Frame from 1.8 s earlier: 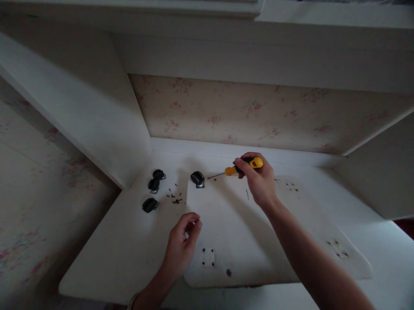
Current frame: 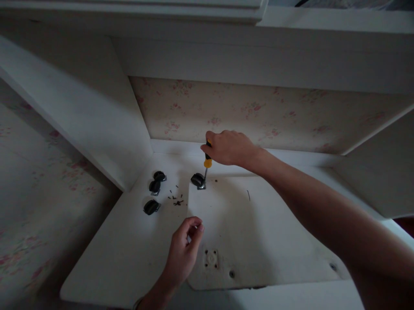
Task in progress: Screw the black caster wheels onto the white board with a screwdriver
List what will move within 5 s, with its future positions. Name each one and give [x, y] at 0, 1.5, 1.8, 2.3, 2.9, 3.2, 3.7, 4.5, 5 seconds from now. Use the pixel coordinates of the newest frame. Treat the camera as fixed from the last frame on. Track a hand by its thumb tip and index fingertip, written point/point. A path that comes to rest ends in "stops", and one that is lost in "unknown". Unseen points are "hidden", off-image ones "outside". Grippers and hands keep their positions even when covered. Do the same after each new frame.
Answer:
right hand: [203, 147]/[208, 143] [201, 153]/[207, 141] [207, 153]/[206, 140] [203, 153]/[203, 149] [203, 154]/[199, 148] [207, 158]/[198, 147] [204, 154]/[205, 148] [206, 162]/[203, 148] [204, 157]/[213, 148]

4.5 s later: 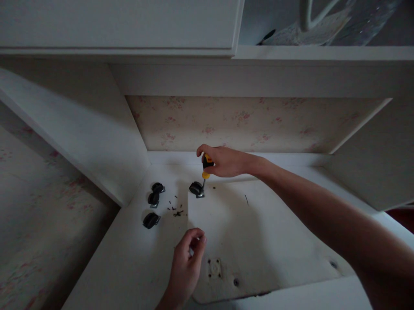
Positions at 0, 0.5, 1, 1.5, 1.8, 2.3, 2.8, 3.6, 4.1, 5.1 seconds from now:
yellow and black screwdriver: [206, 171] [209, 171] [210, 173] [209, 173] [210, 174] [209, 173] [209, 173] [209, 172] [209, 172] [216, 163]
left hand: [205, 237]/[205, 238] [205, 237]/[205, 238] [205, 236]/[206, 238] [205, 237]/[205, 238] [204, 237]/[204, 238] [205, 236]/[205, 237] [205, 236]/[206, 240] [206, 237]/[206, 240] [183, 229]/[183, 229] [179, 207]/[177, 202]
right hand: [202, 170]/[199, 157] [201, 166]/[208, 157] [205, 172]/[204, 161] [201, 166]/[209, 159] [204, 168]/[210, 160] [203, 169]/[208, 159] [204, 170]/[207, 160] [204, 168]/[210, 160] [210, 171]/[208, 157] [215, 159]/[219, 153]

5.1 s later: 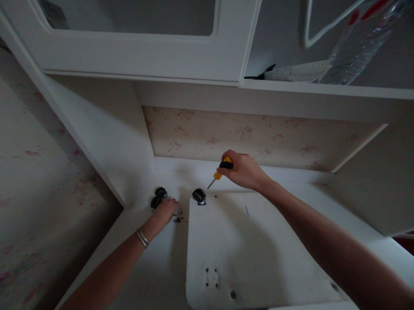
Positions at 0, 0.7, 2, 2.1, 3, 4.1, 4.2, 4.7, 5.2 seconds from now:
yellow and black screwdriver: [220, 172] [210, 178] [219, 204] [220, 204] [211, 219] [223, 193] [222, 183] [196, 177] [194, 175]
small black screw: hidden hidden [170, 202] [170, 202] [171, 205] [177, 184] [189, 188] [192, 200] [193, 202]
left hand: [180, 213]/[179, 208] [178, 208]/[177, 207] [172, 209]/[171, 203] [171, 209]/[170, 204] [171, 210]/[170, 205] [178, 213]/[176, 209] [183, 219]/[181, 217] [185, 237]/[186, 242] [186, 239]/[187, 242]
right hand: [219, 168]/[223, 163] [210, 177]/[212, 170] [225, 208]/[230, 198] [226, 208]/[231, 198] [220, 231]/[220, 219] [226, 199]/[235, 191] [223, 183]/[232, 176] [192, 171]/[195, 166] [190, 167]/[193, 162]

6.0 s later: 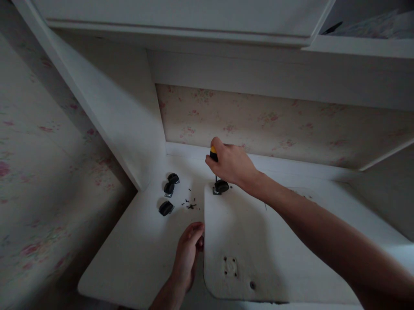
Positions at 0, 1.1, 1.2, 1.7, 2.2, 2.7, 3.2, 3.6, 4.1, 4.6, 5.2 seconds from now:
yellow and black screwdriver: [215, 161] [213, 165] [213, 164] [214, 163] [214, 168] [211, 167] [205, 164] [205, 163] [206, 164] [207, 163] [207, 168]
left hand: [205, 227]/[205, 229] [205, 228]/[205, 229] [205, 228]/[206, 229] [205, 224]/[206, 226] [219, 181]/[213, 172] [218, 174]/[214, 169] [213, 172]/[208, 163] [212, 172]/[209, 167] [213, 173]/[207, 164] [212, 172]/[209, 166] [212, 179]/[210, 172]
right hand: [211, 156]/[212, 152] [208, 161]/[211, 157] [209, 161]/[211, 157] [207, 159]/[211, 150] [203, 157]/[210, 156] [206, 159]/[204, 150] [198, 158]/[195, 151] [198, 157]/[196, 149] [196, 159]/[197, 153] [201, 159]/[200, 149] [198, 166]/[200, 160]

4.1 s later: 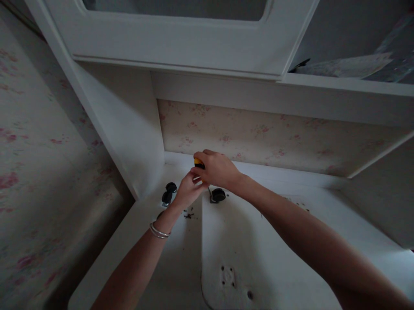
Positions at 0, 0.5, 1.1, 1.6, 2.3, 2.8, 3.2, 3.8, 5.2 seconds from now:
yellow and black screwdriver: [203, 173] [204, 172] [205, 176] [208, 176] [212, 178] [209, 174] stops
left hand: [210, 181]/[205, 173] [209, 180]/[206, 175] [209, 187]/[208, 180] [210, 186]/[209, 183] [213, 182]/[214, 181] [211, 181]/[208, 181] [212, 184]/[210, 181] [211, 181]/[211, 176] [214, 185]/[212, 177]
right hand: [194, 168]/[195, 162] [198, 168]/[198, 159] [196, 175]/[198, 169] [197, 171]/[200, 168] [208, 166]/[208, 166] [201, 171]/[201, 162] [200, 173]/[201, 160] [204, 168]/[201, 154] [201, 173]/[201, 166]

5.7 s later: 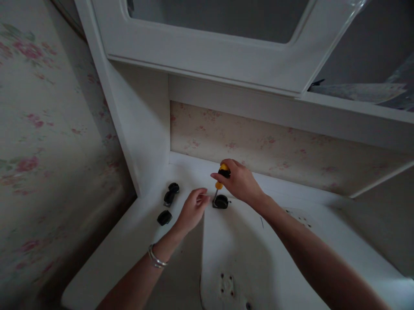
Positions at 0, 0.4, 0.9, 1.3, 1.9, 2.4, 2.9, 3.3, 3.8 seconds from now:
black caster wheel: [164, 218] [164, 218] [164, 218] [164, 218] [163, 218] [165, 218] [193, 228] [202, 228] [202, 227]
left hand: [210, 198]/[208, 192] [208, 236]/[205, 226] [208, 239]/[207, 226] [185, 234]/[183, 229] [166, 223]/[161, 208] [168, 222]/[162, 208] [197, 233]/[188, 216] [207, 235]/[199, 216] [208, 235]/[200, 216]
right hand: [214, 174]/[218, 166] [217, 179]/[211, 167] [211, 182]/[215, 171] [216, 182]/[213, 166] [211, 184]/[210, 170] [211, 182]/[215, 175] [211, 179]/[210, 167] [207, 180]/[210, 174] [209, 176]/[215, 170]

